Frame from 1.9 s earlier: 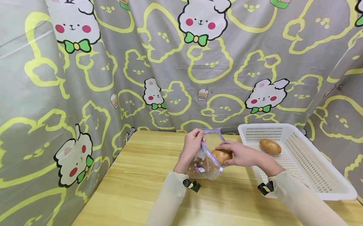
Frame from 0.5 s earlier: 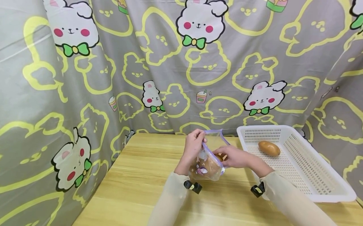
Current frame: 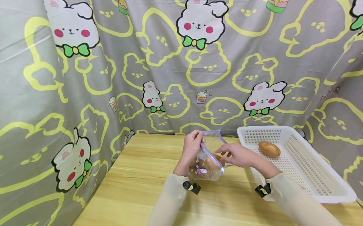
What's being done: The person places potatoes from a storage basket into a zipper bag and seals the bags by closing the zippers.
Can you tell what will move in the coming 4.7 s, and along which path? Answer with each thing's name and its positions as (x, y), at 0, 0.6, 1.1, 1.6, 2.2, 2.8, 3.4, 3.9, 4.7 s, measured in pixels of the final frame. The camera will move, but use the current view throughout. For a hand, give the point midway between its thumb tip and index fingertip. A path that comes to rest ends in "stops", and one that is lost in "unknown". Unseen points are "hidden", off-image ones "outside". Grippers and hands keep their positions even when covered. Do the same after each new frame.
brown oval potato: (269, 149) (269, 149) (269, 149) (269, 148) (269, 148) (268, 148) (266, 149) (261, 144) (249, 138)
right hand: (219, 158) (246, 136) (261, 140) (269, 144) (271, 147) (270, 147) (266, 150) (260, 144) (248, 140)

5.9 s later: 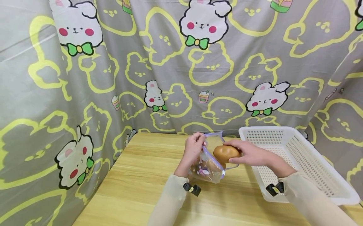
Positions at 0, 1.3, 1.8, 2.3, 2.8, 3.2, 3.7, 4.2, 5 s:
clear printed zipper bag with purple seal: (208, 161) (210, 161) (208, 160) (208, 159) (208, 158) (206, 157) (206, 156) (208, 157) (215, 154)
brown oval potato: (227, 154) (220, 153) (215, 150) (213, 150) (213, 151) (211, 150) (209, 148) (208, 143) (218, 144)
left hand: (206, 138) (208, 137) (207, 136) (207, 136) (205, 135) (202, 134) (200, 133) (197, 132) (196, 132)
right hand: (226, 154) (221, 154) (219, 150) (220, 152) (222, 153) (221, 166) (222, 162) (230, 147) (239, 139)

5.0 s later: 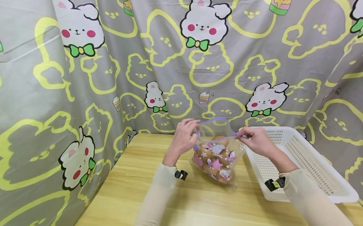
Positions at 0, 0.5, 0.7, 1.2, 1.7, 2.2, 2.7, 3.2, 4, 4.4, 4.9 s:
clear printed zipper bag with purple seal: (216, 154) (218, 152) (217, 153) (213, 156) (211, 161) stops
left hand: (197, 132) (194, 133) (194, 134) (188, 130) (192, 134) (217, 133) (232, 134) (242, 137) (234, 136) (236, 138) (226, 138)

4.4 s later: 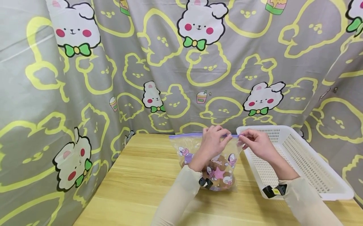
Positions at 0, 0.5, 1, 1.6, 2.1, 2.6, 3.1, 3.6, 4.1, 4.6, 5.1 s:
clear printed zipper bag with purple seal: (209, 161) (209, 162) (209, 163) (209, 164) (210, 164) (210, 165) (208, 169) (208, 161) (205, 159) stops
left hand: (233, 137) (224, 137) (209, 138) (193, 138) (180, 138) (176, 141) (174, 141) (179, 131) (179, 130) (182, 136) (183, 139)
right hand: (240, 138) (241, 139) (242, 140) (244, 141) (246, 141) (249, 145) (247, 147) (239, 132) (233, 132) (229, 135) (224, 139)

